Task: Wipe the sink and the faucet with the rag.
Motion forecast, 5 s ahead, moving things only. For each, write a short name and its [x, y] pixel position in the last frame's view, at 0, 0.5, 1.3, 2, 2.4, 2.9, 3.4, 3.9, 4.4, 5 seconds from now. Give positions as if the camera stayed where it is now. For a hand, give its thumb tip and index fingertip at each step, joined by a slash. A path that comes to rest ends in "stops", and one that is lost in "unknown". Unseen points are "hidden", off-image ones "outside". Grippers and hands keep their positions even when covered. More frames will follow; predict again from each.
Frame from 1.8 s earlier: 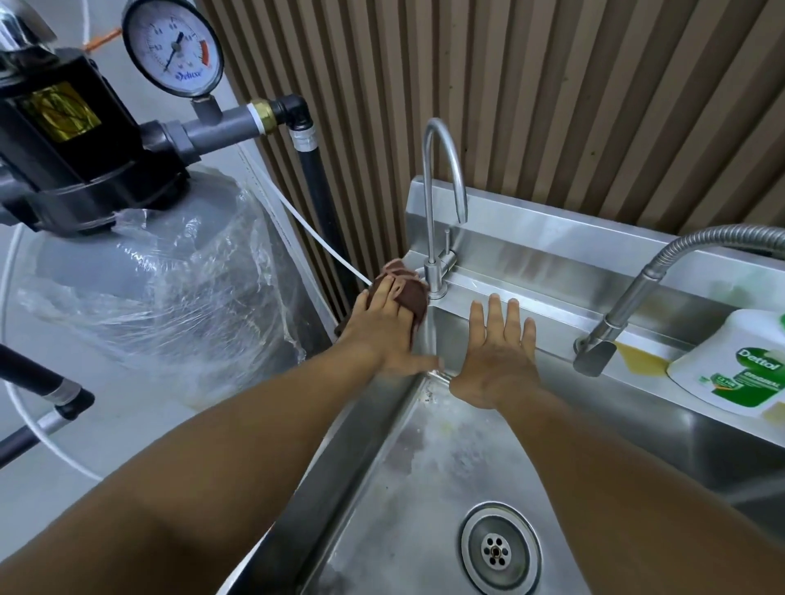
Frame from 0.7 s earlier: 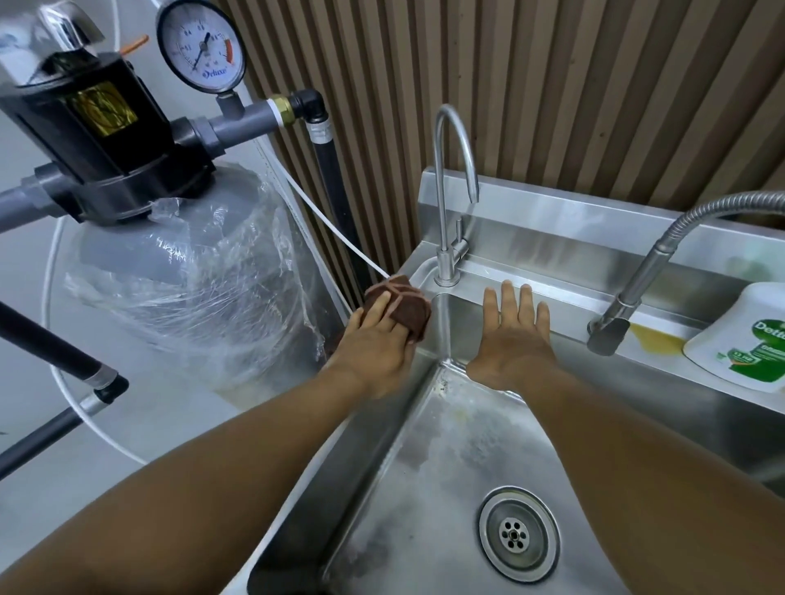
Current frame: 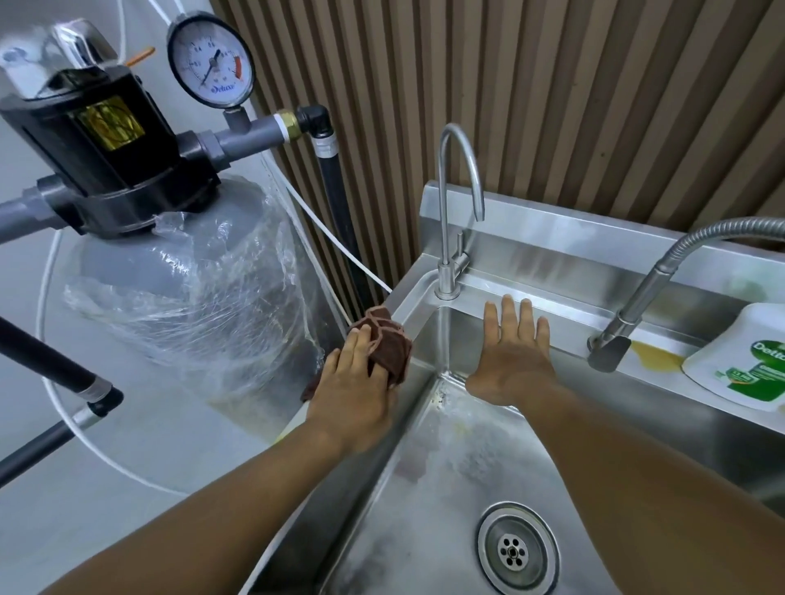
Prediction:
brown rag: [380, 345] [423, 265] [394, 345] [406, 370] [431, 346] [405, 344] [403, 360] [422, 313] [411, 326] [425, 304]
left hand: [393, 379]/[385, 343] [461, 322]/[426, 275] [408, 393]/[416, 352] [390, 437]/[401, 412] [410, 385]/[423, 368] [413, 396]/[420, 374] [408, 414]/[408, 389] [427, 338]/[411, 294] [419, 351]/[405, 310] [430, 308]/[416, 278]

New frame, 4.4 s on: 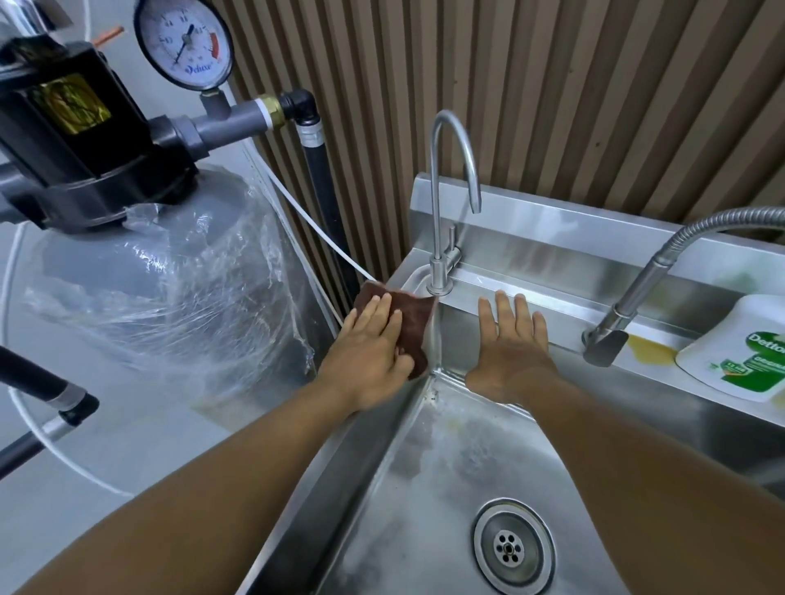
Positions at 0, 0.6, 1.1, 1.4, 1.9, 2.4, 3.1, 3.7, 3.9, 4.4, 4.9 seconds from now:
brown rag: [404, 323] [417, 300] [369, 360] [336, 399] [359, 369] [318, 430] [287, 467] [227, 552] [212, 571] outside outside
left hand: [412, 349]/[397, 306] [423, 303]/[408, 273] [381, 387]/[382, 343] [358, 443]/[352, 382] [347, 401]/[358, 344] [307, 466]/[326, 401] [278, 513]/[295, 434] outside/[226, 522] outside/[207, 543] outside outside
right hand: [470, 369]/[485, 296] [469, 371]/[485, 296] [475, 361]/[485, 299] [397, 411]/[417, 355] [345, 404]/[363, 361] [272, 472]/[320, 431] [237, 506]/[296, 461] outside/[243, 551] outside/[233, 569] outside outside

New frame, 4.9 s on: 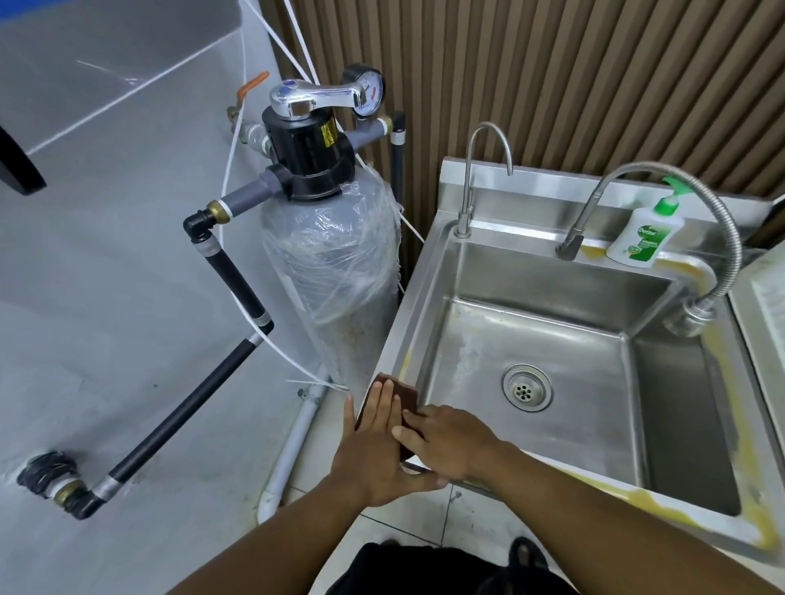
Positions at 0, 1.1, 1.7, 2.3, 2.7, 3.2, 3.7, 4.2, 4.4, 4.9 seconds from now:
brown rag: [400, 397] [422, 325] [430, 346] [405, 385] [405, 400] [408, 429] [401, 425] [461, 444] [448, 441] [465, 444]
left hand: [445, 479]/[401, 390] [434, 377]/[426, 323] [455, 397]/[434, 314] [434, 471]/[419, 376] [446, 489]/[396, 388] [483, 510]/[392, 421] [467, 516]/[388, 414] [502, 556]/[451, 431] [477, 549]/[438, 425] [469, 555]/[455, 427]
right hand: [397, 424]/[403, 419] [417, 324]/[420, 327] [430, 304]/[412, 316] [394, 366]/[394, 420] [389, 421]/[398, 410] [409, 443]/[410, 427] [400, 442]/[409, 411] [468, 461]/[463, 450] [449, 452]/[450, 444] [461, 457]/[465, 457]

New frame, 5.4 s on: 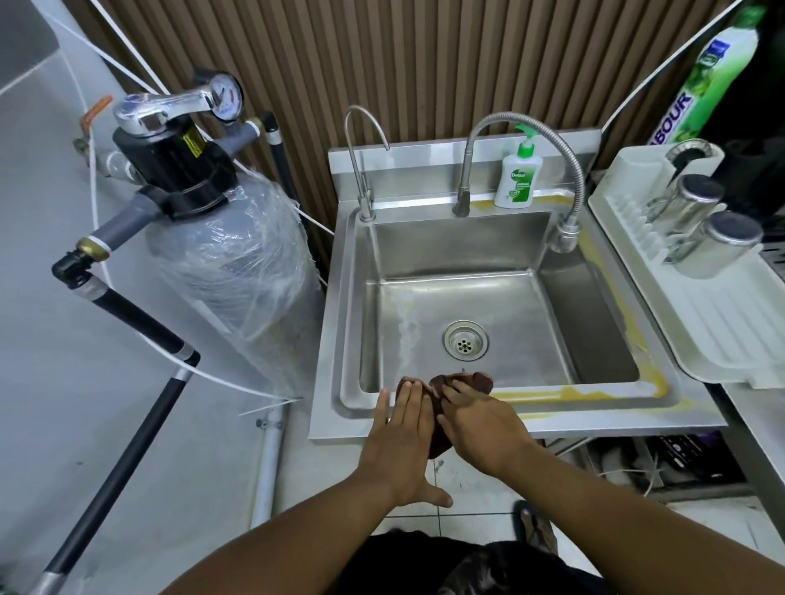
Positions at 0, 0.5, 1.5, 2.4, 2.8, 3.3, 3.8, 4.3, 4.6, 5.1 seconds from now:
brown rag: [438, 401] [364, 397] [345, 395] [436, 395] [402, 395] [404, 414] [411, 413] [399, 397] [448, 391] [417, 397]
left hand: [451, 495]/[425, 390] [377, 489]/[358, 384] [359, 496]/[335, 392] [458, 496]/[424, 388] [425, 480]/[393, 379] [393, 411]/[385, 401] [399, 405]/[391, 403] [371, 377]/[359, 351] [374, 378]/[366, 359] [391, 381]/[384, 356]
right hand: [441, 418]/[442, 407] [365, 422]/[366, 393] [346, 422]/[354, 403] [441, 422]/[440, 404] [411, 419]/[413, 404] [413, 395]/[415, 385] [406, 422]/[419, 406] [399, 410]/[421, 396] [457, 398]/[475, 402] [418, 417]/[437, 388]

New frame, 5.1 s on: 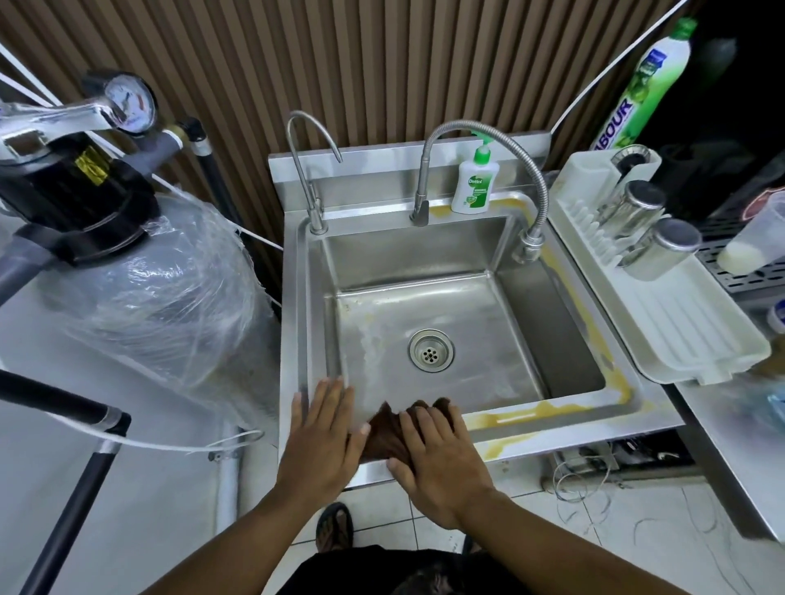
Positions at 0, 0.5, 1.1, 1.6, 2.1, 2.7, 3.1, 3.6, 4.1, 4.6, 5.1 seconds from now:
brown rag: [392, 432] [457, 435] [506, 429] [592, 412] [518, 424] [529, 424] [603, 417] [502, 430] [576, 420] [568, 413] [622, 398]
left hand: [364, 422]/[353, 390] [454, 471]/[445, 406] [512, 458]/[491, 412] [601, 439]/[573, 394] [521, 457]/[498, 414] [541, 452]/[510, 402] [616, 438]/[582, 385] [511, 455]/[478, 405] [585, 436]/[561, 386] [516, 387]/[494, 371] [506, 392]/[488, 384]
right hand: [396, 457]/[412, 418] [491, 470]/[508, 411] [597, 456]/[632, 421] [649, 435]/[667, 415] [647, 439]/[670, 416] [645, 439]/[670, 412] [644, 440]/[670, 411] [635, 441]/[669, 412] [639, 436]/[669, 407] [568, 415]/[585, 386] [578, 423]/[584, 402]

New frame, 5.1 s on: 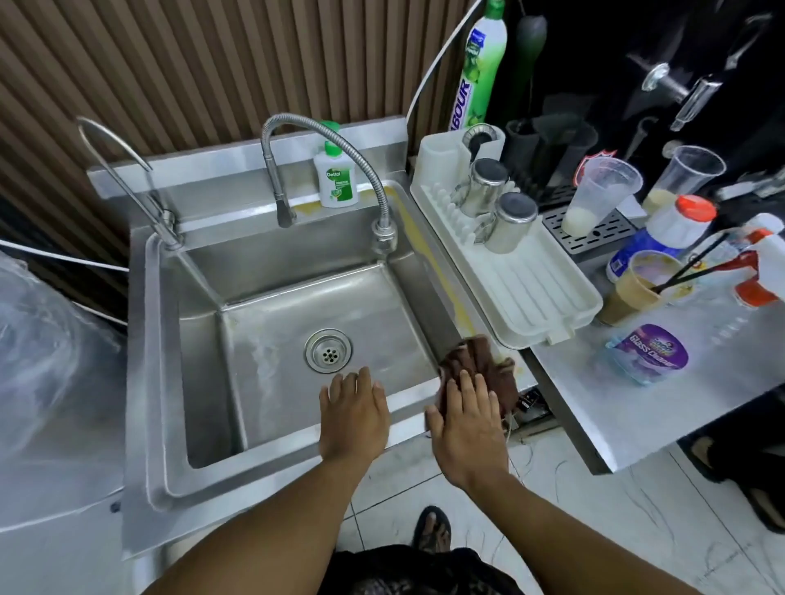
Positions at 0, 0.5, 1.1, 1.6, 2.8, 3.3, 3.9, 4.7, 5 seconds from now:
brown rag: [476, 372] [483, 372] [473, 365] [478, 360] [475, 375] [490, 374] [474, 381] [458, 388] [478, 381]
left hand: [374, 387]/[364, 380] [376, 387]/[367, 373] [376, 387]/[367, 374] [383, 389]/[366, 377] [390, 384]/[365, 373] stops
right hand: [434, 405]/[450, 380] [457, 398]/[458, 392] [460, 368]/[502, 359] [469, 367]/[496, 358] [457, 380]/[463, 392] [492, 373]/[527, 359] [449, 382]/[476, 356] [430, 404]/[431, 384] [451, 393]/[462, 374]

